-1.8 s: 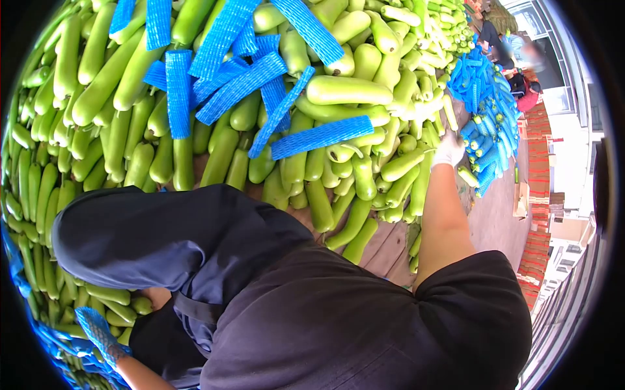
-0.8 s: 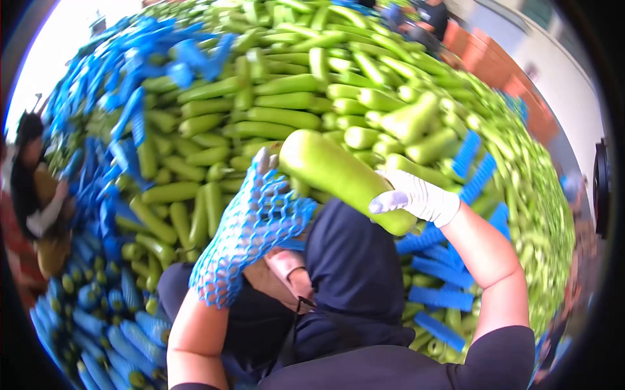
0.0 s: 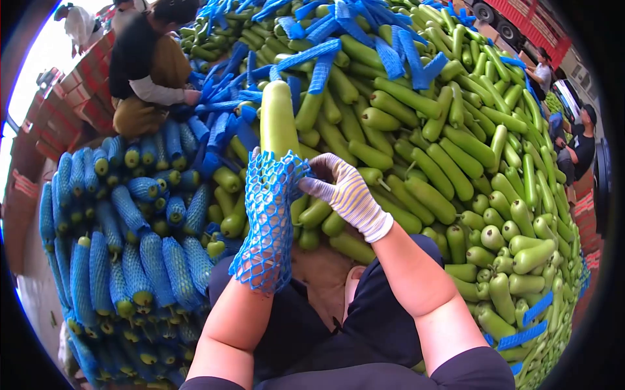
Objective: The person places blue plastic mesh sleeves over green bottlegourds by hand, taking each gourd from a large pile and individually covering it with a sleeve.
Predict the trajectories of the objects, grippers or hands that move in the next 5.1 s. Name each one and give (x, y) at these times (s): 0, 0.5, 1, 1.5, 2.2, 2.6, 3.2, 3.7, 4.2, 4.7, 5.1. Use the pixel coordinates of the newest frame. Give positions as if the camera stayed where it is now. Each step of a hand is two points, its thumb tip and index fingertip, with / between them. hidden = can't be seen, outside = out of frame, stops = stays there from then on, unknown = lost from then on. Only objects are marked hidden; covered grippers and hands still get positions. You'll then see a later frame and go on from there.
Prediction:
green bottle gourd: (279, 139) (288, 177) (318, 202) (326, 189) (134, 348) (213, 385) hidden hidden hidden hidden hidden
blue mesh sleeve: (270, 220) (275, 234) (325, 207) (341, 195) (148, 365) outside hidden hidden hidden hidden hidden
blue mesh sleeve: (321, 72) (321, 72) (321, 72) (321, 72) (321, 72) (321, 72) (321, 72) (321, 72) (321, 72) (327, 156) (325, 177)
left hand: (286, 160)/(284, 150) (314, 209)/(308, 187) (321, 241)/(325, 219) (335, 250)/(333, 224) (126, 375)/(143, 334) (220, 388)/(195, 382) (168, 302)/(146, 279) (317, 175)/(294, 150) (294, 150)/(282, 136) (311, 157)/(313, 152) (302, 175)/(304, 169)
right hand: (300, 185)/(303, 169) (287, 172)/(287, 174) (348, 139)/(349, 141) (349, 162)/(323, 166) (362, 152)/(335, 156) (328, 197)/(321, 183) (315, 215)/(320, 191) (336, 168)/(336, 154) (310, 107)/(316, 90) (324, 165)/(330, 147) (348, 176)/(344, 168)

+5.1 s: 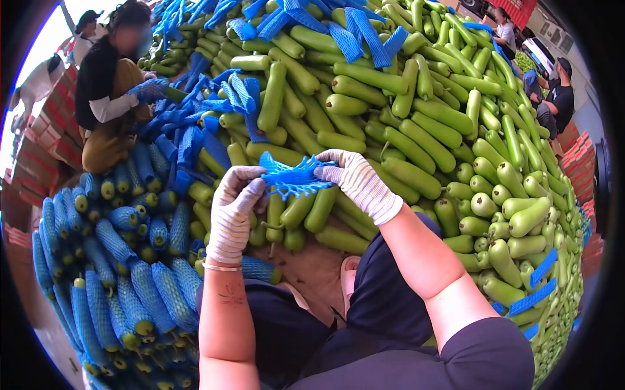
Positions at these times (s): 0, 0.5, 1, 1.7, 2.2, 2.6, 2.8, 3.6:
blue mesh sleeve: (293, 175) (294, 157) (320, 131) (323, 150) (292, 171) (286, 160) (286, 186) (252, 217)
left hand: (261, 180)/(263, 174) (263, 171)/(264, 166) (309, 193)/(304, 176) (267, 173)/(272, 162) (258, 179)/(271, 163) (285, 182)/(289, 178) (285, 195)/(285, 173) (282, 220)/(283, 197)
right hand: (313, 171)/(308, 164) (327, 146)/(328, 142) (312, 158)/(313, 154) (296, 172)/(297, 170) (291, 235)/(282, 226) (309, 169)/(302, 163) (283, 253)/(274, 247) (290, 281)/(279, 280)

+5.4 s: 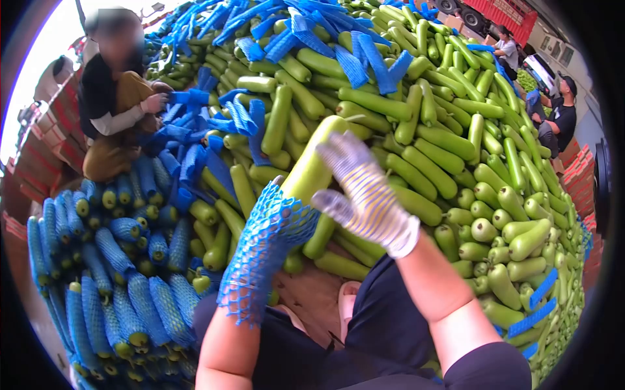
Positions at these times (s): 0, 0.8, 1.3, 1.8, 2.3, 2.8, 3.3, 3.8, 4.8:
blue mesh sleeve: (264, 244) (265, 262) (297, 237) (299, 224) (304, 256) (276, 279) (280, 263) (298, 282) outside
green bottle gourd: (308, 174) (282, 198) (302, 231) (306, 208) (299, 249) (273, 274) (279, 260) (297, 279) outside
left hand: (306, 226)/(308, 204) (309, 233)/(303, 213) (276, 285)/(286, 256) (312, 287)/(307, 252) (249, 217)/(228, 188) (195, 217)/(190, 200) (247, 226)/(285, 224) (286, 242)/(313, 244) outside
right hand: (315, 200)/(327, 147) (281, 196)/(277, 196) (327, 156)/(323, 157) (322, 186)/(289, 188) (317, 212)/(272, 226) (285, 259)/(248, 264) (297, 211)/(297, 176) (305, 201)/(310, 195) (291, 236)/(285, 221)

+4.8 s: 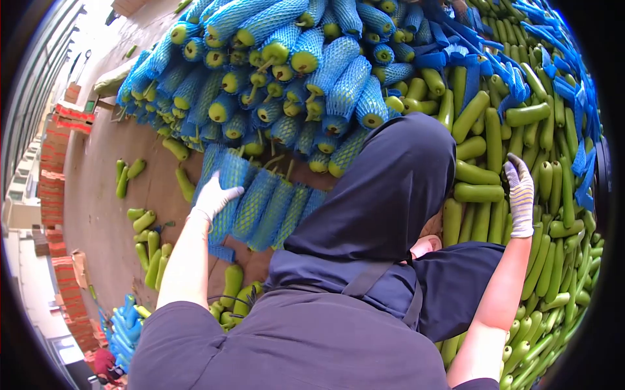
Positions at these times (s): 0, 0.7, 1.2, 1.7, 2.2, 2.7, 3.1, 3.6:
blue mesh sleeve: (228, 193) (232, 194) (240, 187) hidden hidden hidden hidden hidden
green bottle gourd: (228, 191) (233, 192) (240, 185) hidden hidden hidden hidden hidden
blue mesh sleeve: (521, 85) (521, 85) (521, 85) (521, 85) (521, 85) (520, 78) (558, 139) (544, 176)
left hand: (242, 191)/(219, 169) (209, 202)/(234, 201) (239, 207)/(222, 175) (328, 37)/(341, 29) (528, 145)/(525, 135) (523, 94)/(522, 90) (524, 127)/(528, 125) (519, 171)/(521, 169)
right hand: (506, 165)/(507, 155) (487, 171)/(486, 167) (489, 182)/(492, 173) (490, 176)/(492, 167) (522, 139)/(522, 133) (516, 96)/(518, 89) (535, 144)/(538, 133) (533, 170)/(536, 168)

